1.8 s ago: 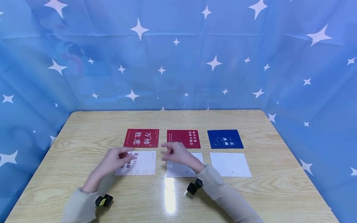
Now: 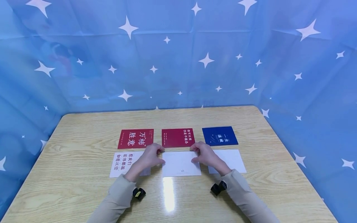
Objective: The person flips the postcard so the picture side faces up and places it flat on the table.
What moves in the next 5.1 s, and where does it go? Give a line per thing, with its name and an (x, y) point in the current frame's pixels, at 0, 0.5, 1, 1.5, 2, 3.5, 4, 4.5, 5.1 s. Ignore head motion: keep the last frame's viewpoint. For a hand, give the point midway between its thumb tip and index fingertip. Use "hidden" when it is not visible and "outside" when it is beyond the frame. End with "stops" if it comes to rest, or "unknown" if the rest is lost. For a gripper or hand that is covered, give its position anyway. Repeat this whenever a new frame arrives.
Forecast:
white postcard with thin red lettering: (181, 164) (181, 164) (181, 164) (181, 164) (179, 160) (180, 155) (180, 161) stops
left hand: (169, 158) (170, 159) (170, 158) (169, 160) (165, 159) (166, 160) (168, 162) (169, 163) (165, 167)
right hand: (195, 156) (196, 157) (195, 157) (198, 158) (202, 158) (203, 155) (200, 160) stops

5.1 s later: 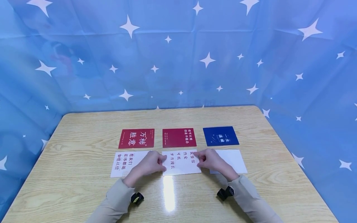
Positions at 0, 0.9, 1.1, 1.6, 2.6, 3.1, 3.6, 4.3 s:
left hand: (166, 167) (189, 155) (198, 155) (215, 156) (214, 159) (214, 157) stops
right hand: (200, 160) (212, 152) (216, 151) (228, 152) (239, 155) (239, 155) (238, 155) (245, 155)

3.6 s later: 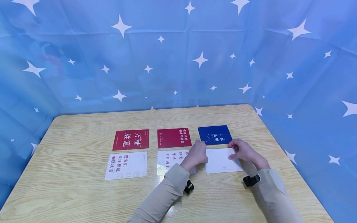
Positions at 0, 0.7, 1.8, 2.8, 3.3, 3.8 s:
white postcard with dense red and gray lettering: (222, 160) (223, 158) (223, 148) (225, 149) (225, 155) (223, 158)
left hand: (210, 157) (211, 156) (211, 149) (213, 151) (215, 159) (215, 162)
right hand: (233, 153) (240, 153) (245, 148) (247, 150) (243, 153) (241, 155)

